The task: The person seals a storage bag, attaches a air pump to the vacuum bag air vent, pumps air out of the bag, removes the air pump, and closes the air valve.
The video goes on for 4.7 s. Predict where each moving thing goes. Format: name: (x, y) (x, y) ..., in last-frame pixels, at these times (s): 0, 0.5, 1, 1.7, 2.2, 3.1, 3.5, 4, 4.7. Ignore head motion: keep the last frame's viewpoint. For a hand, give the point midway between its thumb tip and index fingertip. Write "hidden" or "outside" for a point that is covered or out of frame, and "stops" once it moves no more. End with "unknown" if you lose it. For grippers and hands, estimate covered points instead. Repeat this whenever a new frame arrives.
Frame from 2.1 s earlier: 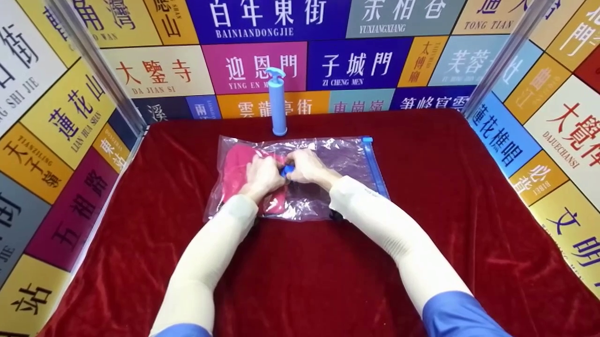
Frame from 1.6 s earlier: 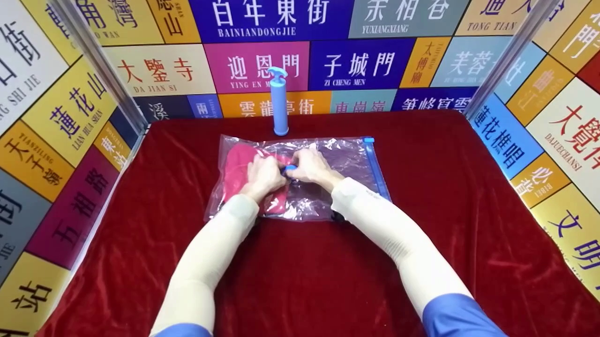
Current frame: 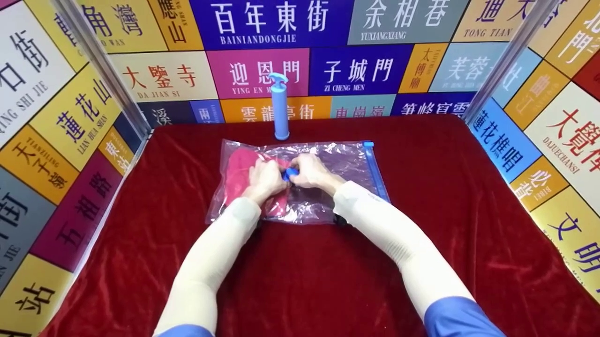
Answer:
round blue valve cap: (292, 172) (297, 168) (307, 164) (328, 164) (341, 163) (355, 164) (363, 164) (374, 164) (390, 163)
right hand: (296, 169) (300, 165) (311, 162) (332, 161) (344, 160) (359, 162) (366, 161) (378, 160) (394, 161)

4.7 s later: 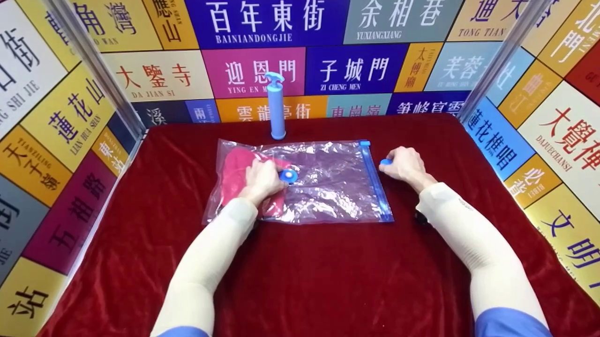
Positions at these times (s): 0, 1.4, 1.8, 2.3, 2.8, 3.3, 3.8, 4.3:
round blue valve cap: (386, 162) (399, 164) hidden hidden hidden hidden hidden (399, 166)
right hand: (390, 160) (404, 162) (403, 157) (393, 150) (372, 143) (349, 133) (330, 125) (314, 116)

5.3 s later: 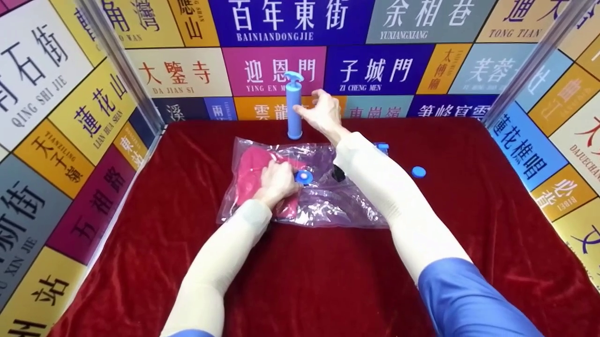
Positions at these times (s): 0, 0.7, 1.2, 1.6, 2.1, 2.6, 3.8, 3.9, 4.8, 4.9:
blue hand air pump: (294, 105) (294, 106) (294, 106) (298, 101) (305, 103) (309, 116) (316, 145) stops
right hand: (309, 97) (296, 88) (299, 88) (304, 83) (311, 82) (315, 96) (327, 121) (326, 121) (321, 122) (321, 122)

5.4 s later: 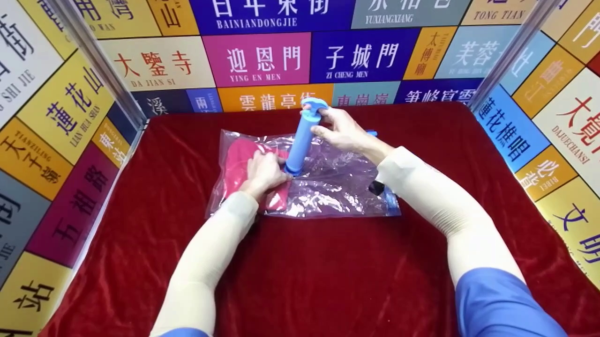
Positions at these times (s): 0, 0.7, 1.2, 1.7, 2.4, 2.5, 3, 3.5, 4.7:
left hand: (295, 165) (295, 166) (295, 166) (296, 165) (295, 165) (295, 166) (295, 165) (294, 166) (306, 141)
right hand: (313, 117) (303, 121) (295, 120) (302, 131) (300, 126) (298, 121) (298, 127) (298, 127) (299, 116)

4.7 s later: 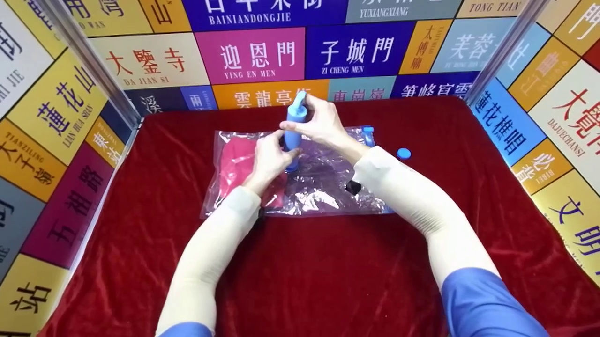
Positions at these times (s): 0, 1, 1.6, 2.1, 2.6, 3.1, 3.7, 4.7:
left hand: (301, 138) (301, 139) (302, 137) (301, 136) (302, 139) (299, 145) (286, 161) (287, 165)

